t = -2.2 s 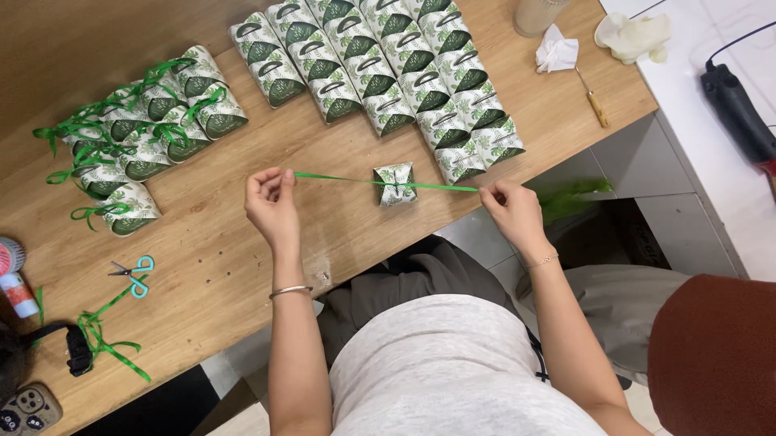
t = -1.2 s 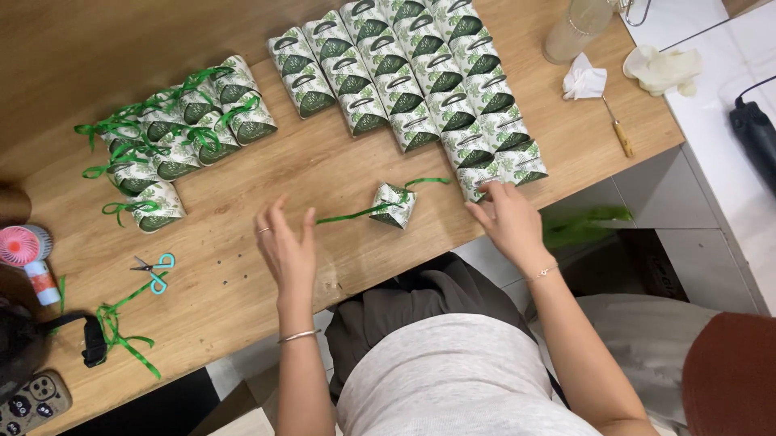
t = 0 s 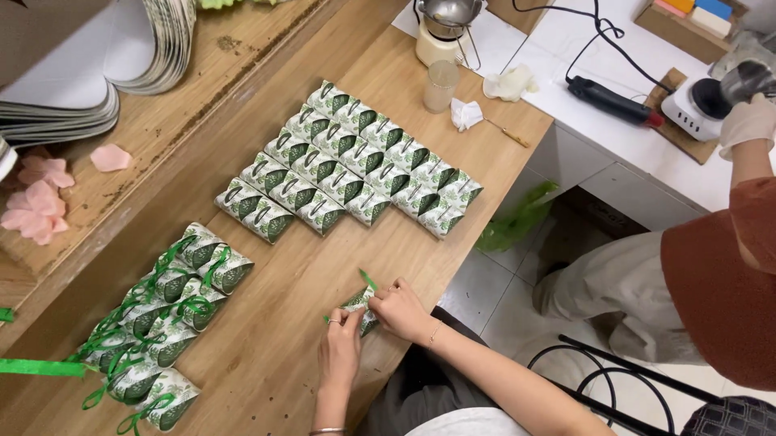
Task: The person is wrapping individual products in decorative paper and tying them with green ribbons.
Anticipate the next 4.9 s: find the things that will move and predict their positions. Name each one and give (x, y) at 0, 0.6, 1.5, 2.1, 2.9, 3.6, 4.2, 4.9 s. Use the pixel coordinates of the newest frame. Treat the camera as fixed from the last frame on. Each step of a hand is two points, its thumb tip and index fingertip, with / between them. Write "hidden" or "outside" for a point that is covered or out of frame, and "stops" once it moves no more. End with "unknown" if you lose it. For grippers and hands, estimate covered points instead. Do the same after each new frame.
leaf-patterned paper gift box: (361, 310) (358, 322) (363, 330) (370, 331) (363, 342) (354, 350) (356, 346) (365, 323)
green satin ribbon: (366, 288) (351, 320) (358, 312) (360, 311) (360, 330) (351, 337) (353, 335) (364, 331)
left hand: (357, 322)/(360, 309) (341, 320)/(348, 328) (353, 318)/(354, 317) (358, 324)/(357, 322) (358, 342)/(352, 334) (354, 335)/(346, 332) (345, 340)/(345, 336) (360, 323)/(364, 327)
right hand: (379, 314)/(379, 312) (373, 323)/(380, 325) (364, 301)/(364, 307) (365, 308)/(360, 304) (364, 326)/(361, 324) (359, 344)/(353, 327) (359, 338)/(359, 331) (367, 328)/(369, 327)

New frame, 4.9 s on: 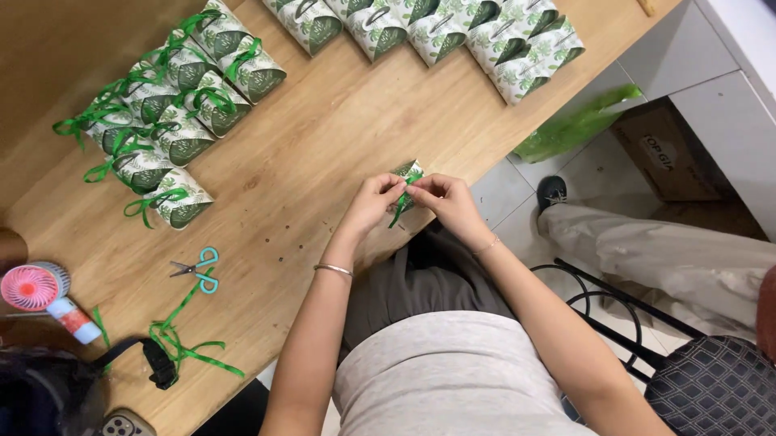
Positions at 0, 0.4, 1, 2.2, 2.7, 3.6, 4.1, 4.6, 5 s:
leaf-patterned paper gift box: (409, 184) (401, 172) (389, 168) (396, 190) (394, 186) (406, 287) (282, 245) (205, 160) (205, 160)
green satin ribbon: (405, 193) (403, 185) (402, 184) (398, 191) (409, 187) (403, 282) (280, 243) (210, 168) (210, 168)
left hand: (402, 183)/(405, 189) (405, 175)/(408, 178) (408, 183)/(406, 184) (383, 199)/(367, 181) (401, 196)/(407, 167) (409, 279)/(379, 264) (326, 297)/(295, 282) (276, 345)/(249, 330) (277, 347)/(269, 317)
right hand: (413, 188)/(414, 189) (412, 181)/(412, 178) (418, 176)/(420, 176) (447, 184)/(445, 186) (499, 228)/(495, 228) (417, 276)/(385, 255) (316, 229)/(286, 205) (275, 191)/(245, 149) (317, 260)/(296, 236)

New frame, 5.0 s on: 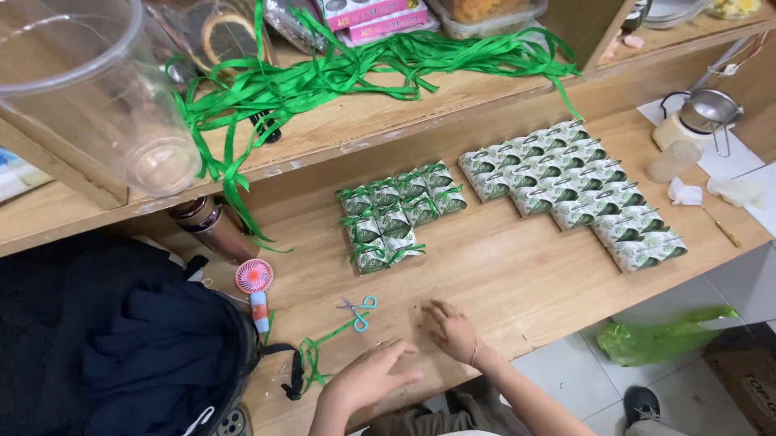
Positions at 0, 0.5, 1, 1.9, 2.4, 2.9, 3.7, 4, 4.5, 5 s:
leaf-patterned paper gift box: (490, 185) (490, 185) (490, 185) (490, 185) (490, 185) (490, 185) (490, 185) (490, 185) (490, 185) (485, 163)
green satin ribbon: hidden hidden (388, 42) (461, 122) hidden hidden (437, 259) (515, 311) (612, 298) (590, 228)
left hand: (417, 373)/(409, 348) (365, 30)/outside (379, 55)/(371, 34) (375, 57)/(360, 34) (383, 36)/(364, 6) (402, 46)/(394, 20) (466, 307)/(454, 264) (492, 330)/(486, 333) (471, 267)/(461, 268) (476, 174)/(473, 165)
right hand: (432, 332)/(422, 304) (429, 42)/(431, 28) (405, 42)/(414, 38) (536, 190)/(548, 184) unknown

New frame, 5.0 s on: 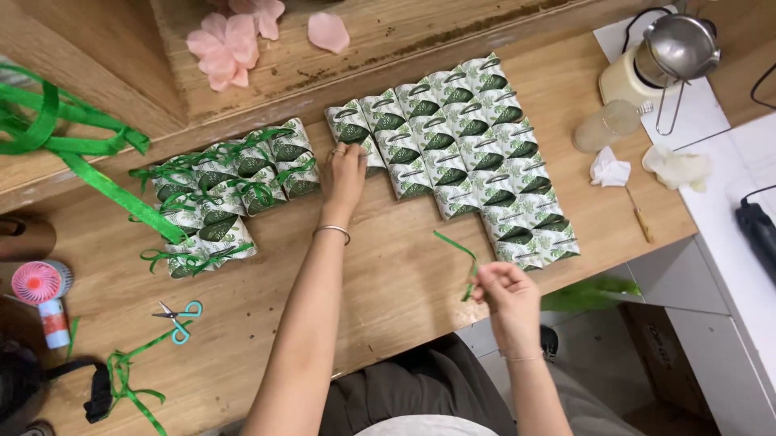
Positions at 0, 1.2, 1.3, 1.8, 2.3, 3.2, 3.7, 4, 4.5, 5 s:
leaf-patterned paper gift box: (363, 156) (339, 318) (343, 321) (331, 322) (303, 335) (317, 346) (326, 339) (332, 336) (336, 322) (318, 324)
green satin ribbon: (468, 257) (420, 303) (427, 302) (344, 310) (349, 318) (344, 296) (345, 294) (337, 305) (334, 306) (322, 314)
left hand: (364, 162)/(360, 151) (340, 320)/(343, 309) (343, 319)/(342, 314) (290, 292)/(293, 296) (271, 305)/(282, 306) (339, 310)/(338, 291) (345, 294)/(349, 296) (345, 305)/(344, 308) (328, 299)/(329, 306) (280, 308)/(290, 313)
right hand: (488, 270)/(485, 267) (357, 312)/(355, 312) (359, 316)/(356, 311) (383, 316)/(385, 312) (403, 318)/(396, 310) (357, 305)/(348, 305) (357, 311)/(359, 289) (350, 311)/(340, 301) (361, 300)/(356, 289) (366, 323)/(369, 328)

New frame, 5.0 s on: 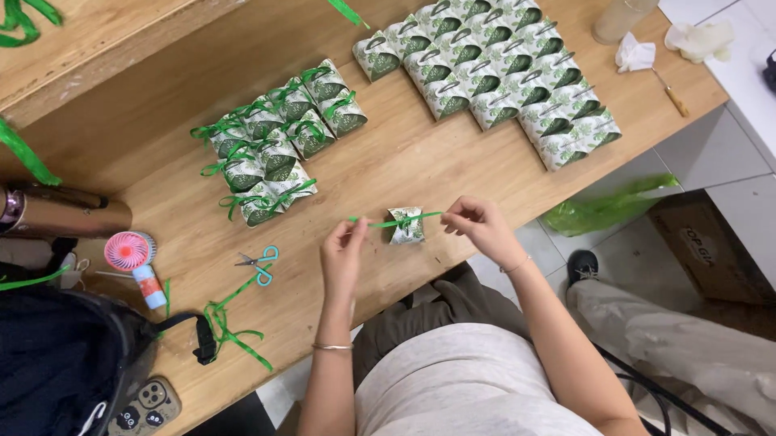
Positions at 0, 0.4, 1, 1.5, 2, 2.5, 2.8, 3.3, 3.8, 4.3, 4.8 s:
left hand: (363, 222)/(371, 228) (308, 242)/(303, 251) (330, 242)/(307, 227) (391, 231)/(396, 225) (380, 232)/(379, 235) (379, 222)/(385, 228) (376, 225)/(384, 234) (398, 225)/(400, 222) (408, 226)/(406, 221) (405, 227)/(404, 213) (399, 224)/(393, 222)
right hand: (447, 219)/(450, 225) (502, 237)/(506, 240) (487, 224)/(506, 214) (410, 233)/(414, 226) (425, 229)/(428, 234) (426, 217)/(419, 221) (425, 214)/(420, 218) (422, 215)/(417, 211) (419, 218)/(415, 213) (414, 226)/(408, 222) (407, 218)/(405, 216)

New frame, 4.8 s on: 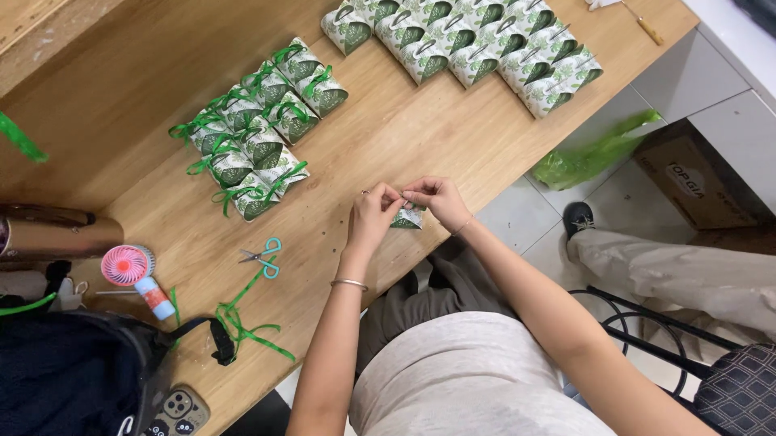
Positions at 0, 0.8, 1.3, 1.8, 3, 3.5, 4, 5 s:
leaf-patterned paper gift box: (407, 214) (409, 214) (408, 216) (412, 218) (408, 211) (406, 230) (402, 234) (360, 144)
green satin ribbon: (406, 203) (410, 201) (406, 207) (411, 213) (411, 217) (408, 230) (405, 233) (361, 146)
left hand: (401, 201)/(394, 199) (402, 202)/(400, 196) (401, 206)/(400, 202) (403, 211)/(402, 205) (429, 223)/(412, 234) (434, 227)/(427, 246) (429, 226)/(424, 248) (408, 287)/(394, 286)
right hand: (408, 193)/(405, 192) (410, 187)/(408, 184) (408, 192)/(405, 188) (412, 198)/(408, 198) (394, 197)/(389, 191) (377, 223)/(370, 221) (368, 227)/(362, 227) (369, 131)/(362, 130)

